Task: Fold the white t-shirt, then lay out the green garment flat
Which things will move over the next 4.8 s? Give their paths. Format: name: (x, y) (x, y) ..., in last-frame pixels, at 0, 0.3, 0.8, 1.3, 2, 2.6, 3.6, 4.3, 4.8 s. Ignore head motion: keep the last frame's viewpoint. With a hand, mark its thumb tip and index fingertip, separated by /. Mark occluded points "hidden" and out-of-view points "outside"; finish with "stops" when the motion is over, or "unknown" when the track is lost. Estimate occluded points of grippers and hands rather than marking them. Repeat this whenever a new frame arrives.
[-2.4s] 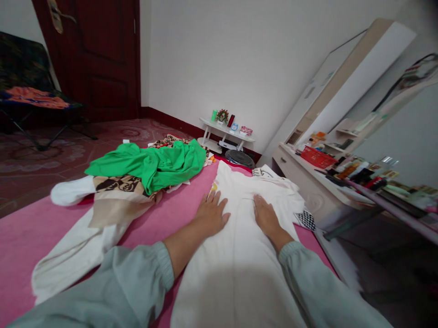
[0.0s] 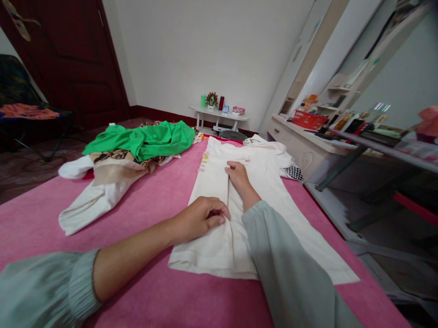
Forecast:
white t-shirt with yellow and pink decoration: (234, 196) (234, 198) (234, 196) (233, 195) (236, 187) (235, 193) (242, 195) (238, 199) (239, 199)
left hand: (225, 220)/(229, 219) (231, 244)/(226, 236) (227, 270)/(227, 271) (227, 182)/(222, 168) (227, 182)/(221, 169) (226, 181)/(221, 169) (229, 222)/(228, 194) (214, 259)/(223, 254) (202, 279)/(211, 280)
right hand: (226, 168)/(225, 162) (226, 170)/(225, 163) (229, 170)/(226, 167) (237, 169)/(236, 164) unknown

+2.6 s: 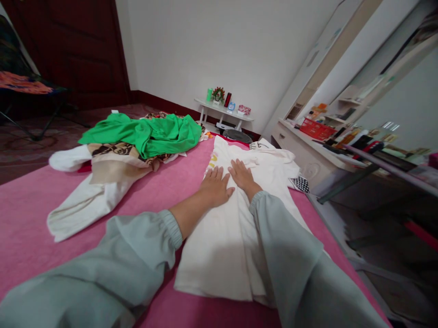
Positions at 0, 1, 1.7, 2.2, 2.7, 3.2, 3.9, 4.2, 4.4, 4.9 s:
white t-shirt with yellow and pink decoration: (241, 200) (254, 208) (255, 216) (258, 217) (261, 212) (260, 211) (245, 192) (239, 190) (240, 189) (231, 192)
left hand: (234, 188)/(228, 174) (239, 238)/(237, 203) (227, 285)/(236, 278) (215, 311)/(224, 310) (247, 238)/(252, 224) (244, 221)/(252, 208) (254, 233)/(257, 231) (252, 245)/(261, 233) (248, 239)/(261, 233) (252, 246)/(262, 243)
right hand: (230, 169)/(232, 162) (249, 286)/(246, 231) outside/(246, 279) (267, 323)/(252, 299) (325, 276)/(315, 265) (327, 250)/(326, 254) (297, 170)/(300, 172) (294, 164)/(297, 166) (298, 154)/(299, 156) (229, 151)/(229, 158)

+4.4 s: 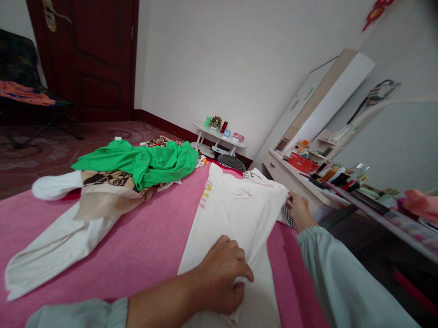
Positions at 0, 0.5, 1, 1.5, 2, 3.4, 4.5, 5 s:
white t-shirt with yellow and pink decoration: (233, 223) (225, 229) (227, 234) (235, 235) (232, 235) (239, 243) (222, 228) (223, 224)
left hand: (240, 290)/(254, 283) (245, 301)/(256, 298) (237, 269)/(250, 269) (233, 259)/(243, 257) (239, 251)/(244, 243) (234, 251)/(242, 237) (219, 218)/(224, 207) (225, 188)/(225, 181)
right hand: (287, 190)/(289, 192) (224, 184)/(224, 190) (258, 285)/(258, 271) outside/(235, 315) outside (261, 240)/(257, 236) (230, 206)/(232, 197) (230, 206)/(233, 197)

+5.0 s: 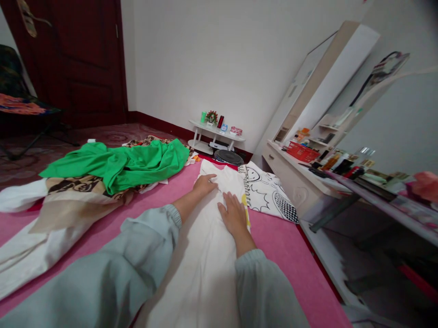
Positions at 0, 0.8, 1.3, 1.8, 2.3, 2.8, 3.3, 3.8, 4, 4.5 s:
white t-shirt with yellow and pink decoration: (214, 223) (213, 223) (212, 224) (221, 224) (223, 224) (225, 224) (222, 221) (216, 231) (212, 234) (210, 258)
left hand: (215, 185)/(215, 177) (211, 177)/(211, 176) unknown
right hand: (220, 204)/(224, 194) (223, 202)/(224, 196) (221, 204)/(223, 196) (238, 188)/(235, 190) (244, 179)/(243, 177) (245, 173)/(245, 169) (232, 202)/(237, 187) (264, 306)/(255, 270) outside/(245, 301) outside/(237, 319)

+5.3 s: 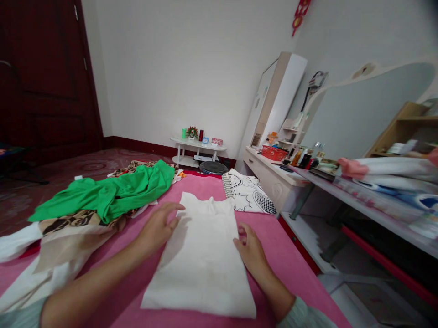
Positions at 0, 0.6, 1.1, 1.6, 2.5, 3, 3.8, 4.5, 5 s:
white t-shirt with yellow and pink decoration: (204, 246) (215, 247) (217, 248) (217, 246) (216, 246) (209, 246) stops
left hand: (181, 217)/(186, 210) (225, 214)/(225, 218) (220, 209)/(222, 210) (219, 207)/(217, 198) (212, 203)/(215, 195) (198, 196)/(200, 195) (197, 202)/(201, 197) (206, 204)/(209, 204) (198, 204)/(201, 203)
right hand: (235, 234)/(235, 221) (238, 202)/(236, 198) (232, 203)/(228, 200) (235, 200)/(234, 200) (231, 205)/(228, 200) (227, 202)/(222, 201) (225, 208)/(225, 198) (217, 210)/(213, 211) unknown

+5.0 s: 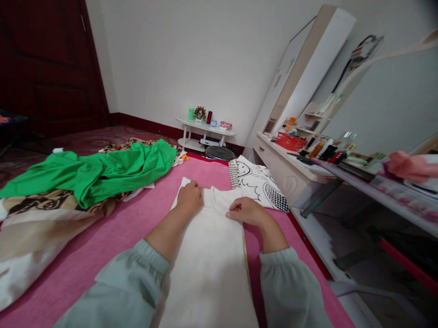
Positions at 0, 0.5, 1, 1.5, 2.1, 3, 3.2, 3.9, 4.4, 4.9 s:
white t-shirt with yellow and pink decoration: (211, 241) (211, 243) (206, 229) (205, 229) (204, 224) (203, 228) (204, 226) (200, 238) (209, 238) (215, 235)
left hand: (200, 194)/(203, 192) (216, 228)/(216, 214) (187, 188)/(186, 181) (187, 182)/(186, 170) (189, 187)/(186, 180) (192, 294)/(212, 272) (185, 280)/(204, 269) (182, 301)/(195, 284) (210, 227)/(211, 208) (210, 228)/(206, 206)

